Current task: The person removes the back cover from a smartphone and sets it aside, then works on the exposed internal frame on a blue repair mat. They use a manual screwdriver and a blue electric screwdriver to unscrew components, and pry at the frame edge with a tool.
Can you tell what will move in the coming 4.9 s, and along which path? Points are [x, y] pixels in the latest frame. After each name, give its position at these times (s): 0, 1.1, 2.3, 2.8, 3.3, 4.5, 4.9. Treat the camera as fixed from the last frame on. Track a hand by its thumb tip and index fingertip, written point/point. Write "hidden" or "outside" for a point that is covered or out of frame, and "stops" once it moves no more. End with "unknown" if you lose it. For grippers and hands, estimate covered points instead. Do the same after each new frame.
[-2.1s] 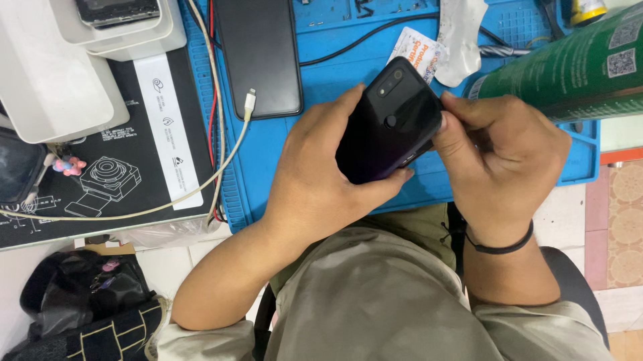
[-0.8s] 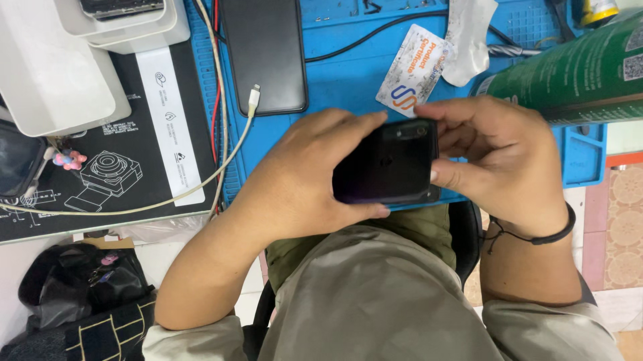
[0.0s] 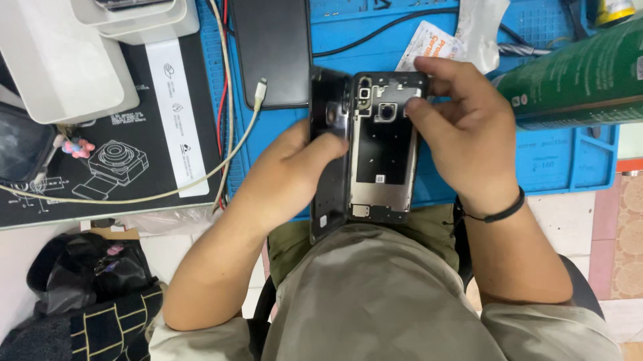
smartphone body: [385, 146] [355, 146] [360, 136] [359, 131] [363, 134] [356, 148] [358, 162]
dark phone back cover: [330, 155] [226, 158] [82, 95] [101, 94] [119, 93] hidden [117, 114]
left hand: [339, 142]/[353, 142] [227, 158]/[216, 139] [31, 96]/[52, 115] [38, 86]/[45, 100] [52, 78]/[43, 89] unknown
right hand: [414, 113]/[424, 77] [374, 127]/[375, 100] [347, 162]/[353, 107] [341, 188]/[356, 110] [353, 190]/[362, 117] [380, 196]/[362, 139] [559, 172]/[630, 154]

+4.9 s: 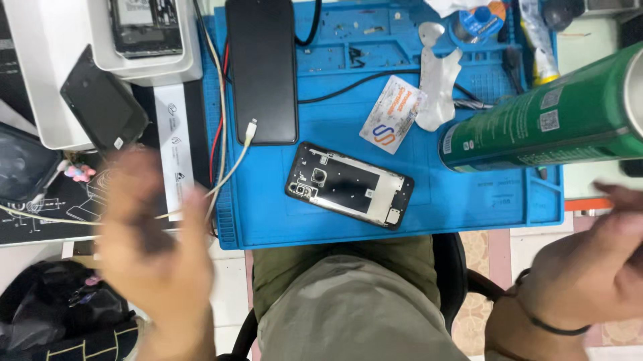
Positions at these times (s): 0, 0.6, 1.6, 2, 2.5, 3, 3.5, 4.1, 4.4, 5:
smartphone body: [350, 186] [350, 186] [350, 186] [350, 186] [350, 186] [364, 199] [359, 186] [353, 182] stops
green spray can: [558, 118] hidden [29, 88] [176, 124] stops
gray manual screwdriver: [480, 105] [480, 105] [480, 105] [480, 105] [479, 115] [566, 148] [481, 157] [449, 155] [437, 159] [429, 158]
left hand: [199, 196]/[169, 180] [333, 258]/[340, 243] [310, 244]/[315, 240] [329, 242]/[331, 237] [361, 302]/[358, 260] [369, 231]/[394, 180] [415, 248]/[419, 203] [403, 237]/[405, 193] [403, 242]/[403, 194] [446, 221]/[466, 187]

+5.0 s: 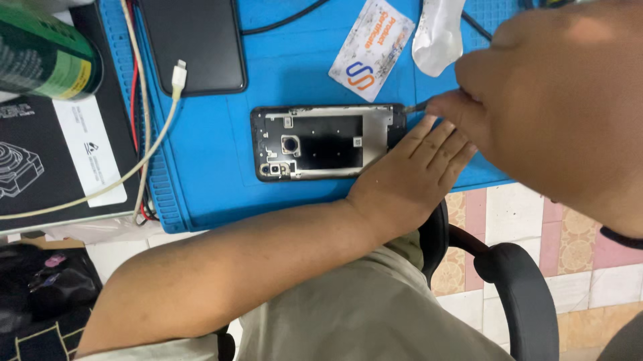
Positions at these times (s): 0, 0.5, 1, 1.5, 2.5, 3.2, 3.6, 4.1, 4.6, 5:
smartphone body: [328, 142] [336, 125] [336, 128] [330, 131] stops
gray manual screwdriver: [426, 106] [465, 80] [462, 75] [448, 81] [481, 89] [469, 117] [477, 114] [474, 120] [488, 102] [466, 97]
left hand: [443, 185]/[470, 142] [454, 182]/[477, 134] [331, 181]/[290, 133] [330, 192]/[297, 145] [373, 174]/[374, 158] [383, 145]/[373, 134] [381, 145]/[372, 132] [383, 149]/[374, 134] [412, 211]/[405, 142] [400, 214]/[401, 146]
right hand: [440, 108]/[488, 93] [443, 102]/[478, 86] [430, 114]/[446, 60] [437, 89]/[422, 65] [481, 106]/[482, 80] [477, 112]/[485, 108] [484, 118]/[499, 108] [482, 136]/[496, 115] [493, 105]/[506, 86] [455, 97]/[465, 81]

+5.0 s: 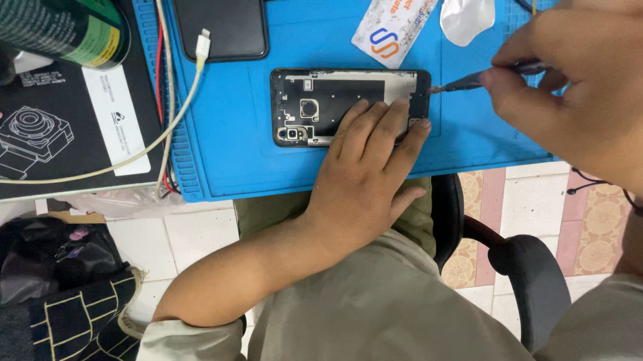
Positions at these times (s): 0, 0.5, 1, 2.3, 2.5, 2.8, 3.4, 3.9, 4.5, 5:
smartphone body: [350, 106] [347, 108] [345, 107] [345, 106] [343, 106] [340, 107] [363, 114] [363, 114] [363, 114] [344, 108]
gray manual screwdriver: [497, 74] [466, 71] [476, 71] [518, 98] [511, 87] [465, 50] [542, 32] [593, 75] [540, 73] [497, 44]
white product certificate card: [395, 22] [395, 22] [395, 22] [395, 22] [395, 22] [395, 22] outside outside hidden hidden
left hand: [420, 193]/[426, 122] [426, 176]/[412, 142] [424, 185]/[426, 139] [413, 136]/[410, 105] [406, 138]/[395, 127] [412, 178]/[403, 132] [412, 46]/[373, 14] [408, 10]/outside [467, 121]/[423, 111] [424, 195]/[414, 169]
right hand: [487, 71]/[499, 55] [461, 78]/[468, 50] [470, 77]/[459, 34] [528, 93]/[543, 90] [523, 85]/[540, 80] [477, 41]/[480, 38] [578, 31]/[586, 38] [630, 73]/[630, 80] [548, 71]/[576, 69] [502, 37]/[513, 32]

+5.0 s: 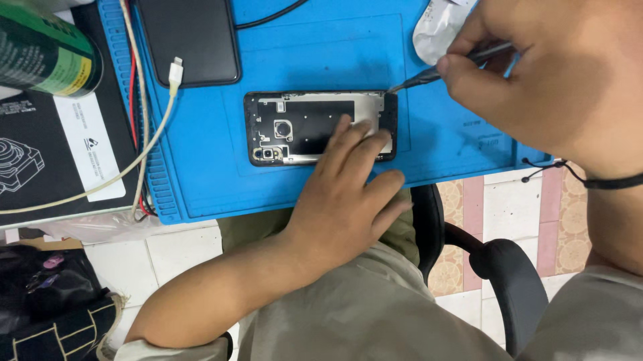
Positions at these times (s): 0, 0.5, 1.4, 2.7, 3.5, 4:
gray manual screwdriver: [454, 66] [434, 65] [412, 69] [393, 86] [417, 80] [445, 84]
left hand: [401, 206]/[389, 182] [389, 251]/[401, 245] [383, 243]/[387, 164] [394, 228]/[383, 147] [394, 228]/[382, 153] [393, 228]/[382, 153]
right hand: [458, 59]/[467, 56] [434, 61]/[446, 54] [399, 87]/[422, 61] [428, 84]/[435, 51] [432, 92]/[404, 46] [445, 87]/[456, 69]

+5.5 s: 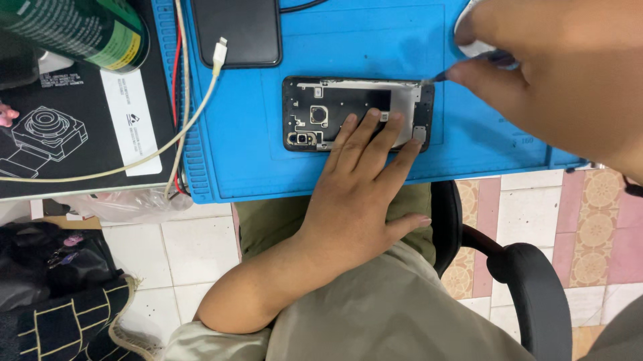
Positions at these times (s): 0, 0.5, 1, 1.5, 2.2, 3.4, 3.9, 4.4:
gray manual screwdriver: [477, 63] [450, 67] [468, 60] [498, 74] [445, 99] [476, 88] [532, 93] [522, 114]
left hand: [425, 222]/[418, 137] [424, 224]/[416, 141] [424, 224]/[416, 141] [426, 222]/[417, 141] [426, 222]/[420, 141] [426, 222]/[420, 142] [415, 157]/[403, 135] [432, 141]/[425, 128]
right hand: [463, 68]/[471, 45] [448, 63]/[470, 48] [478, 67]/[479, 49] [498, 68]/[508, 62] [451, 99]/[452, 58] [478, 103]/[479, 80] [544, 84]/[546, 76] [530, 113]/[537, 97]

